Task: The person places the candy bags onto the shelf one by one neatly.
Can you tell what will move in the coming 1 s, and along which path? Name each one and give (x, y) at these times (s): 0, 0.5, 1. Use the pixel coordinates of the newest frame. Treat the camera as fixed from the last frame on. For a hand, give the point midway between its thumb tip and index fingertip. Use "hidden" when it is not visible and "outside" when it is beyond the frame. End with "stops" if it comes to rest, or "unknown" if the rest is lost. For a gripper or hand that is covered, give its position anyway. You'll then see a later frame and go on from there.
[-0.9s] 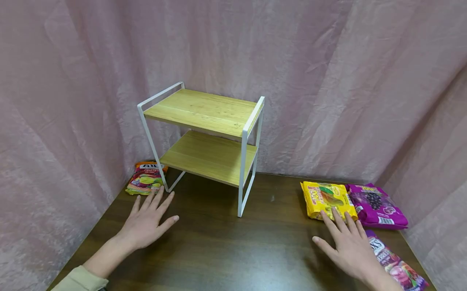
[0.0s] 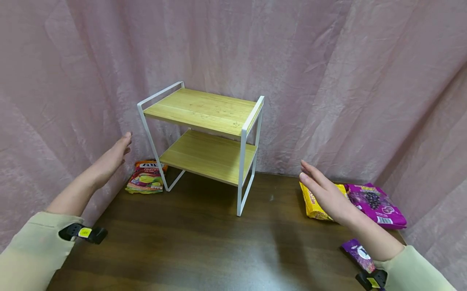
left hand: (130, 133) (129, 108) (133, 88)
right hand: (298, 168) (286, 139) (275, 118)

